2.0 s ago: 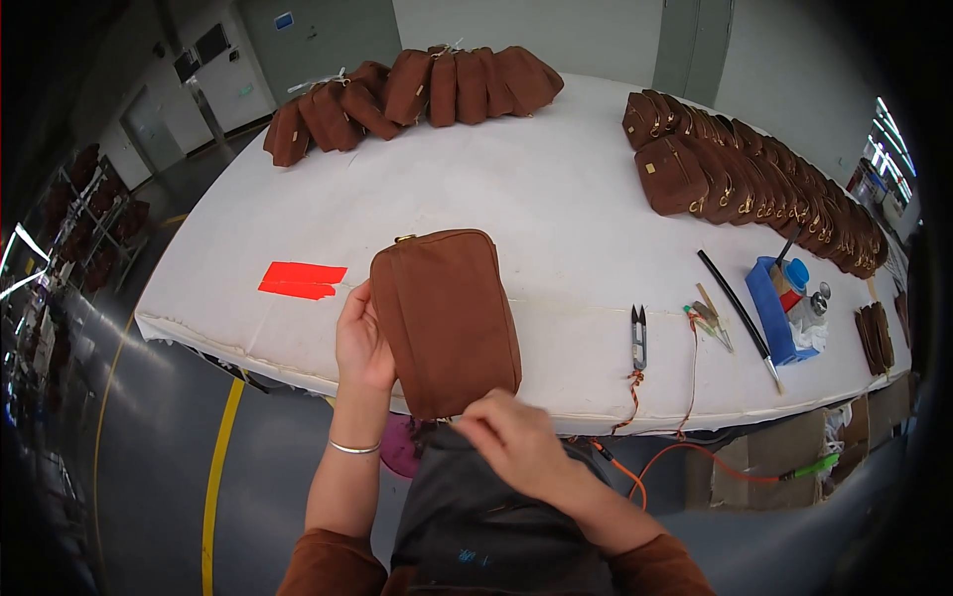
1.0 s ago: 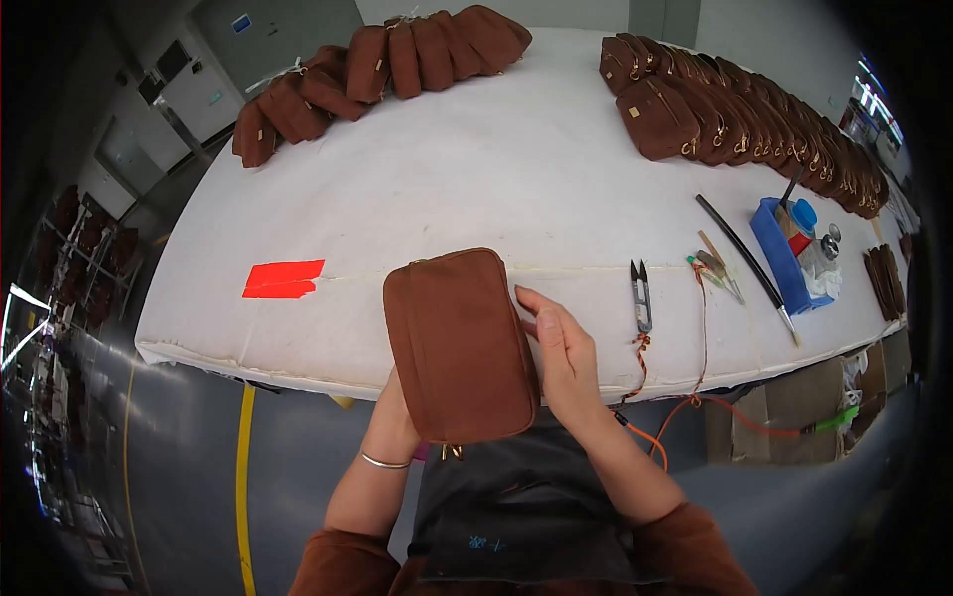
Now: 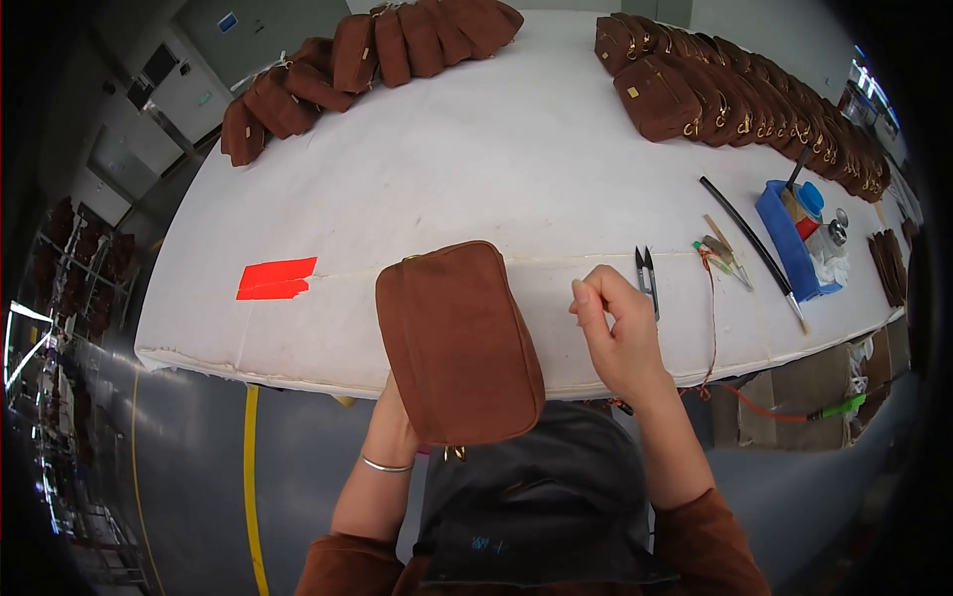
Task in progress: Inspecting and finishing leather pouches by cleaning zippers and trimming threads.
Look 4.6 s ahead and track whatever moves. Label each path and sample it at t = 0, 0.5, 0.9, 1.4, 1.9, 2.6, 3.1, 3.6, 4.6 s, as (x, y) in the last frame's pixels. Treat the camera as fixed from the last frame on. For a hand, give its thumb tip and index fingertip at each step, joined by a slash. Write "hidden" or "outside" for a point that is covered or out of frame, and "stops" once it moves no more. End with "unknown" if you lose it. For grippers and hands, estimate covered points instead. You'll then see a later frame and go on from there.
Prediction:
brown leather zipper pouch: (459, 343) (455, 343) (458, 343) (454, 342) (454, 342) (454, 340) (452, 316) (453, 312) (489, 265)
left hand: (444, 325)/(464, 301) (447, 334)/(465, 305) (451, 339)/(468, 306) (446, 346)/(465, 312) (444, 344)/(464, 308) (463, 357)/(467, 316) (448, 315)/(457, 281) (390, 293)/(380, 255) (508, 347)/(514, 321)
right hand: (568, 298)/(575, 308) (540, 358)/(552, 362) (529, 347)/(550, 353) (537, 406)/(549, 381) (592, 360)/(594, 365) (535, 382)/(545, 380) (542, 324)/(544, 330) (539, 312)/(544, 320) (520, 333)/(522, 331)

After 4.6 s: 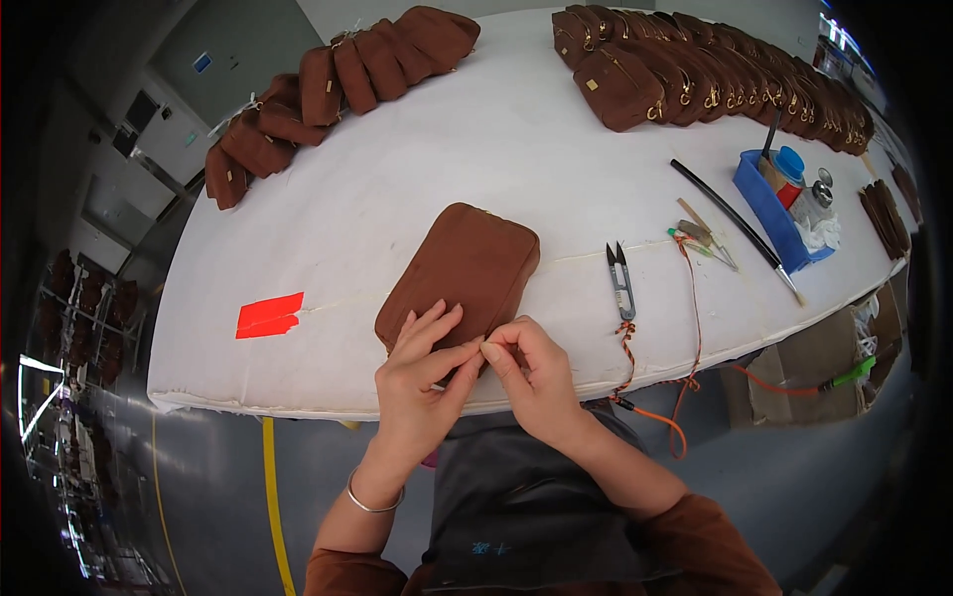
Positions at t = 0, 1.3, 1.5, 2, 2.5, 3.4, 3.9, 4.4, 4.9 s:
brown leather zipper pouch: (459, 283) (454, 294) (456, 293) (458, 294) (463, 294) (469, 307) (466, 310) (466, 320) (466, 291)
metal thread snips: (621, 282) (568, 320) (512, 373) (470, 371) (464, 367) (466, 377) (589, 279) (572, 297) (579, 348)
left hand: (480, 362)/(482, 337) (440, 354)/(438, 356) (437, 350)/(436, 352) (421, 344)/(422, 348) (424, 345)/(425, 349) (410, 359)/(411, 360) (319, 416)/(315, 404) (466, 261)/(451, 240) (491, 262)/(502, 192)
right hand: (489, 347)/(493, 345) (585, 320)/(575, 284) (504, 390)/(501, 346) (467, 384)/(470, 350) (462, 383)/(470, 352) (472, 389)/(474, 364) (551, 280)/(574, 258) (539, 297)/(538, 281) (536, 337)/(544, 286)

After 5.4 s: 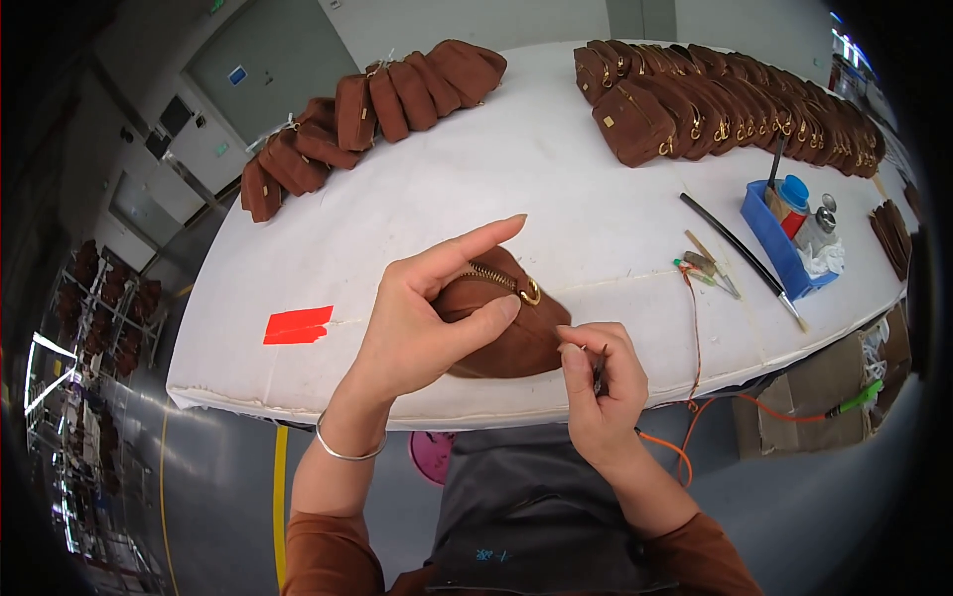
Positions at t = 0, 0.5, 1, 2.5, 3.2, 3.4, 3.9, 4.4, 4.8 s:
brown leather zipper pouch: (499, 316) (499, 303) (489, 309) (487, 338) (486, 341) (483, 343) (471, 347) stops
metal thread snips: (597, 372) (587, 366) (550, 385) (531, 447) (531, 440) (531, 437) (531, 435) (526, 432) (525, 428)
left hand: (511, 308)/(520, 230) (503, 339)/(473, 246) (488, 348)/(455, 278) (473, 425)/(458, 359) (465, 405)/(459, 401) (458, 416)/(450, 409) (459, 427)/(450, 421) (439, 412)/(439, 414) (448, 420)/(439, 415)
right hand: (566, 350)/(569, 326) (556, 345)/(554, 325) (508, 372)/(518, 352) (494, 459)/(511, 446) (498, 445)/(514, 441) (497, 443)/(513, 441) (495, 437)/(513, 439) stops

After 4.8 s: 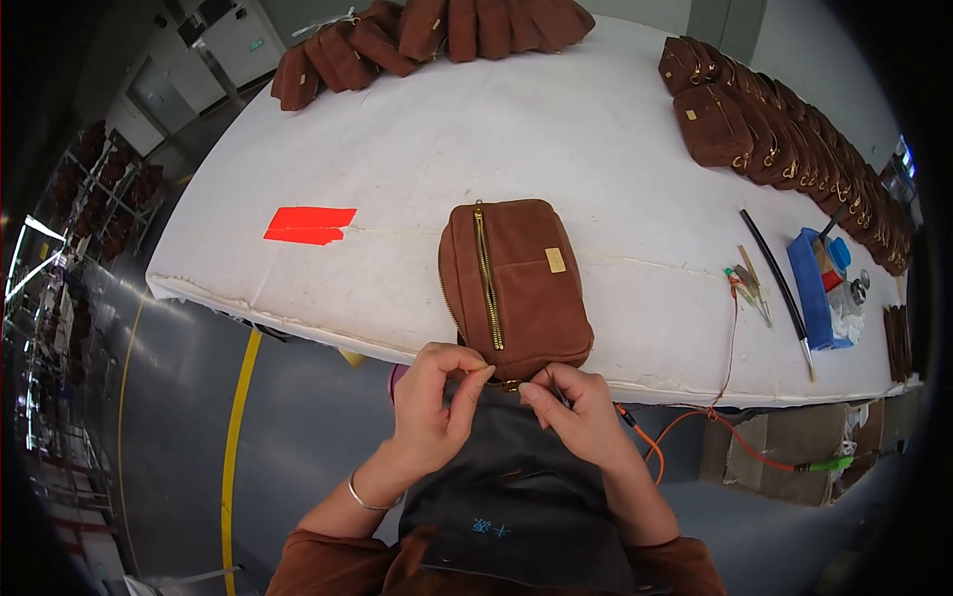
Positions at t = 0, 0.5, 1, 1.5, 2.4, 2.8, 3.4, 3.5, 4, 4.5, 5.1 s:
brown leather zipper pouch: (517, 291) (518, 288) (517, 288) (517, 288) (518, 288) (511, 290) (515, 298) (513, 287) (560, 266) (548, 282) (498, 354)
metal thread snips: (557, 395) (533, 397) (513, 391) (508, 387) (500, 383) (625, 334) (619, 345) (632, 347) (642, 319) (682, 311) (682, 279)
left hand: (480, 368)/(473, 360) (479, 368)/(465, 357) (470, 348)/(455, 341) (468, 348)/(456, 343) (464, 353)/(456, 350) (388, 363)/(380, 344) (481, 249)/(496, 233) (486, 256)/(498, 228) (544, 308)/(555, 277) (532, 299)/(540, 252) (451, 299)/(460, 269)
right hand: (521, 391)/(532, 401) (516, 411)/(528, 377) (510, 404)/(522, 379) (509, 400)/(519, 379) (511, 401)/(512, 376) (570, 327)/(595, 299) (578, 344)/(592, 305) (597, 338)/(609, 301) (590, 310)/(575, 289) (655, 301)/(624, 279) (691, 269)/(651, 273)

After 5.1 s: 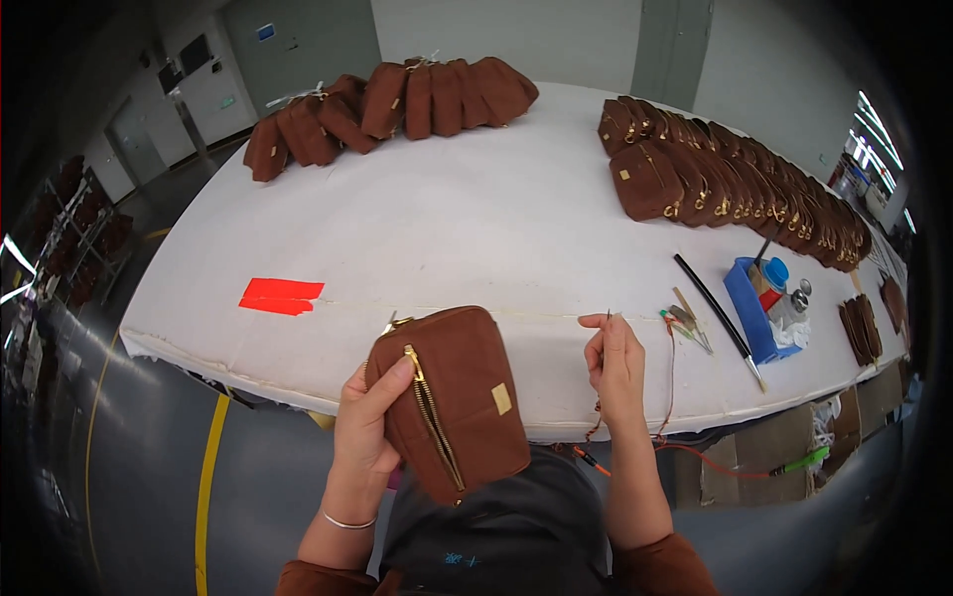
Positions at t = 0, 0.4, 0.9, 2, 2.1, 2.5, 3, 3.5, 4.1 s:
brown leather zipper pouch: (448, 402) (455, 406) (453, 364) (496, 405) (494, 407) (495, 409) (499, 407) stops
metal thread snips: (609, 325) (592, 338) (571, 358) hidden hidden hidden hidden hidden hidden
green-capped awl: (679, 328) (679, 328) (679, 328) (600, 401) (599, 406) (598, 413) (565, 489) (594, 416) (598, 413)
left hand: (407, 359)/(413, 335) (413, 365)/(423, 343) (360, 334)/(383, 310) (481, 411)/(488, 383) (482, 414)/(489, 385) (485, 418)/(491, 385) (490, 414)/(495, 388) stops
right hand: (615, 315)/(583, 324) (581, 327)/(581, 324) (590, 333)/(597, 310) (543, 396)/(575, 379) (540, 397)/(573, 382) (538, 403)/(572, 387) (515, 420)/(519, 434) (543, 402)/(574, 395) (545, 398)/(575, 393)

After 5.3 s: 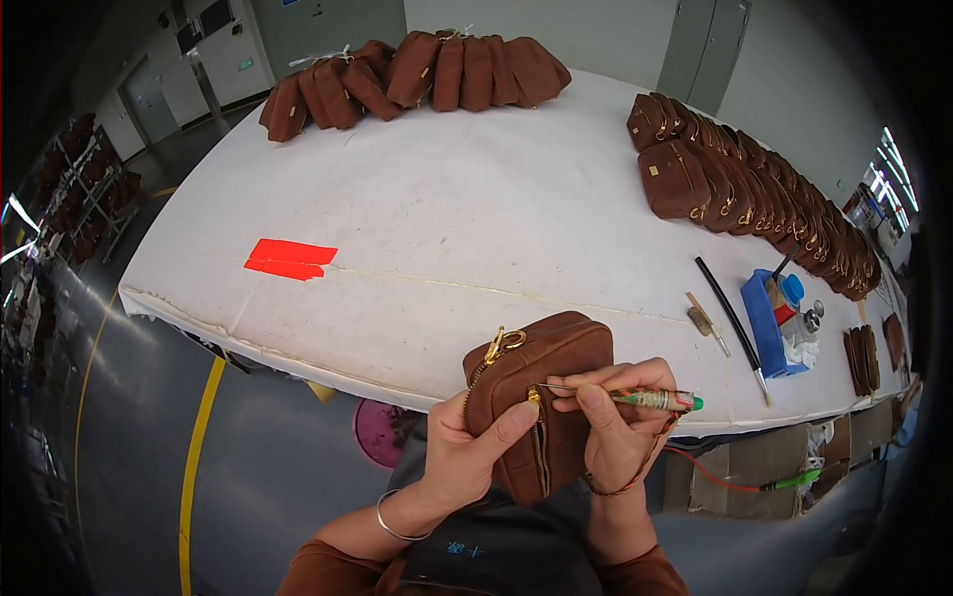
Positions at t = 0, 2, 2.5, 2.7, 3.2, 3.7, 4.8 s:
green-capped awl: (640, 398) (629, 419) (589, 485) (582, 481) (629, 420) (630, 414) (635, 426)
right hand: (588, 384)/(611, 378) (581, 399)/(607, 393) (553, 410)/(562, 417) (549, 402)/(557, 411) (584, 406)/(609, 402) (589, 397)/(613, 391) (589, 403)/(614, 400)

